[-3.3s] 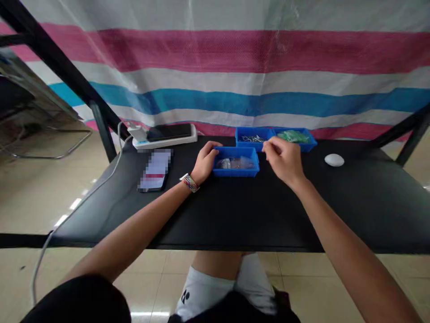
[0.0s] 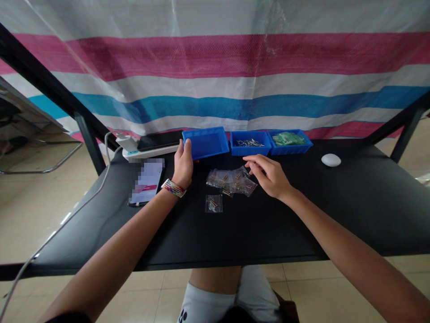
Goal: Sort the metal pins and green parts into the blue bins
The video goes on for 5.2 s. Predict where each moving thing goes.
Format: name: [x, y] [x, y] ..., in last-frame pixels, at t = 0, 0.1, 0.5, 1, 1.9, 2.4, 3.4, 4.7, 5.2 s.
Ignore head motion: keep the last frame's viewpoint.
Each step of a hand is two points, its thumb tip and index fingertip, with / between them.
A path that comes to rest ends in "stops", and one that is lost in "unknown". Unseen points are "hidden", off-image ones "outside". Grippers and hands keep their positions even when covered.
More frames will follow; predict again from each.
blue plastic bin: [251, 143] [251, 143] [251, 143] [255, 150] [254, 156] [256, 160] [253, 159] [265, 146] [249, 145]
bunch of clear bags of metal parts: [230, 183] [230, 183] [230, 183] [230, 183] [230, 183] [234, 192] [232, 198] stops
bunch of loose metal pins: [249, 143] [249, 143] [249, 143] [255, 151] [254, 157] [256, 161] [244, 174] [249, 185] [249, 185]
right hand: [251, 165]/[242, 162] [252, 163]/[244, 160] [262, 159]/[261, 145] [272, 149]/[275, 158] [272, 157]/[273, 159] [276, 152]/[278, 152] [274, 163]/[267, 153] [286, 143]/[282, 131] [263, 135]/[256, 131]

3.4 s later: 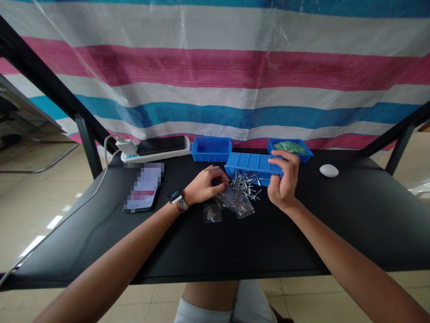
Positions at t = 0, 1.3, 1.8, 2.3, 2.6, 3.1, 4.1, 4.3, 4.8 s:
blue plastic bin: [254, 168] [266, 155] [250, 153] stops
bunch of clear bags of metal parts: [232, 203] [232, 203] [232, 203] [232, 203] [232, 203] [234, 209] [228, 214] [227, 218] [228, 220]
bunch of loose metal pins: [246, 184] [251, 195] [251, 195] [251, 195] [251, 195] [243, 189] [252, 207] [254, 212] [253, 211]
left hand: [228, 185]/[229, 185] [246, 192]/[250, 176] [247, 200]/[252, 181] [250, 200]/[257, 183] [225, 205]/[231, 185] [209, 205]/[220, 202] [230, 185]/[231, 180] [231, 194]/[238, 186] [232, 191]/[237, 179]
right hand: [274, 173]/[268, 163] [286, 153]/[282, 141] [263, 143]/[256, 139] [259, 142]/[256, 139] [265, 176]/[257, 168] [248, 205]/[239, 183] [235, 209]/[226, 193] [255, 204]/[245, 199] [235, 232]/[229, 205]

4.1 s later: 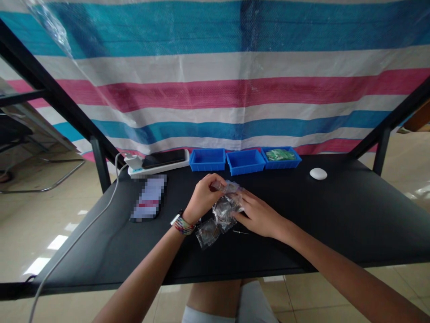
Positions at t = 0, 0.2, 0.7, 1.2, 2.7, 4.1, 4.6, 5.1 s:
bunch of clear bags of metal parts: [221, 214] [221, 217] [221, 220] [220, 231] [224, 225] [231, 210] [228, 211] [229, 216]
bunch of loose metal pins: [242, 208] [243, 211] [242, 210] [240, 209] [225, 218] hidden hidden hidden
left hand: [226, 191]/[227, 187] [227, 200]/[234, 192] [229, 197]/[234, 186] [236, 200]/[233, 198] [218, 223]/[220, 210] [231, 232]/[228, 205] [227, 229]/[228, 203] [231, 236]/[224, 199]
right hand: [232, 214]/[223, 199] [250, 208]/[241, 204] [233, 235]/[226, 210] [248, 193]/[240, 189] [232, 207]/[227, 192] [240, 195]/[236, 178] [235, 208]/[229, 191] [227, 197]/[217, 187]

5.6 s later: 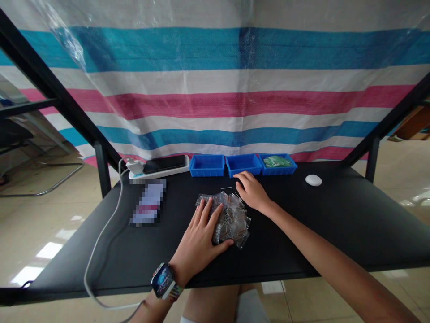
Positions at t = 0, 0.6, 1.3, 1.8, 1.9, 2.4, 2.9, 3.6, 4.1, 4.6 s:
blue plastic bin: [278, 164] [278, 164] [277, 163] [277, 167] [280, 168] [275, 179] [267, 180] [281, 162] [275, 165] [277, 164]
bunch of clear bags of metal parts: [228, 219] [228, 219] [228, 219] [228, 219] [228, 219] [228, 219] [228, 219] [228, 219] [218, 221] [213, 232]
bunch of green parts bags: [276, 161] [276, 161] [276, 160] [276, 164] [278, 164] [274, 179] [252, 201] [245, 210] [245, 210] [251, 205]
right hand: [238, 182]/[231, 176] [237, 182]/[230, 179] [293, 163]/[296, 158] [284, 168]/[292, 170] [286, 169]/[294, 170] [286, 185]/[298, 195] [276, 199]/[284, 210] [293, 158]/[297, 158] [285, 165]/[296, 153] [232, 241]/[222, 224]

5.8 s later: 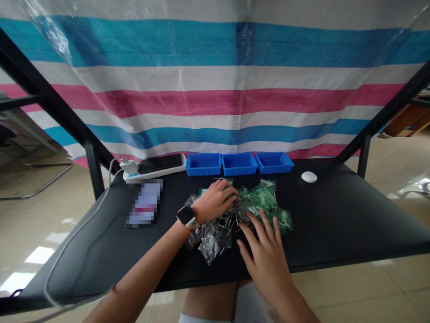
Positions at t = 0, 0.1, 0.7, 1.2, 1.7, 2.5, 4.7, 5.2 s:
bunch of clear bags of metal parts: [212, 236] [211, 237] [218, 239] [235, 222] [226, 229] [232, 213] [233, 226] [233, 226]
bunch of loose metal pins: [230, 219] [230, 219] [234, 214] [203, 223] [213, 226] [214, 226] stops
bunch of green parts bags: [261, 202] [260, 201] [236, 199] [225, 194] [240, 191] [236, 189] [233, 202] [233, 202]
left hand: [236, 198]/[239, 196] [228, 200]/[232, 199] [221, 259]/[223, 215] [249, 228]/[235, 211] [226, 193]/[228, 179] [227, 191]/[223, 185] unknown
right hand: [240, 240]/[236, 226] [249, 234]/[242, 222] [257, 207]/[258, 185] [233, 195]/[234, 179] [234, 241]/[226, 215] [243, 208]/[242, 186] [268, 218]/[265, 215] [259, 211]/[259, 214]

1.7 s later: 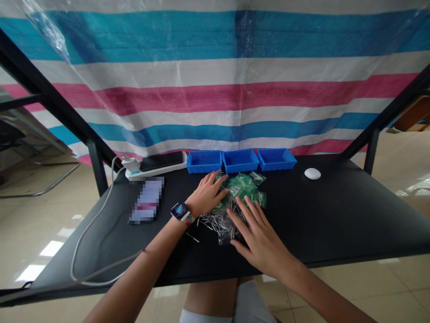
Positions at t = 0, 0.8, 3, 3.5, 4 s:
bunch of clear bags of metal parts: [226, 226] [232, 210] [232, 220] stops
bunch of green parts bags: [241, 188] [237, 186] [232, 199] stops
small clear plastic bag: hidden hidden [252, 212] [249, 212] [245, 159]
right hand: [235, 237]/[226, 212] [244, 205]/[243, 183] [269, 215]/[267, 213] [260, 208]/[260, 211] [249, 159]/[251, 157]

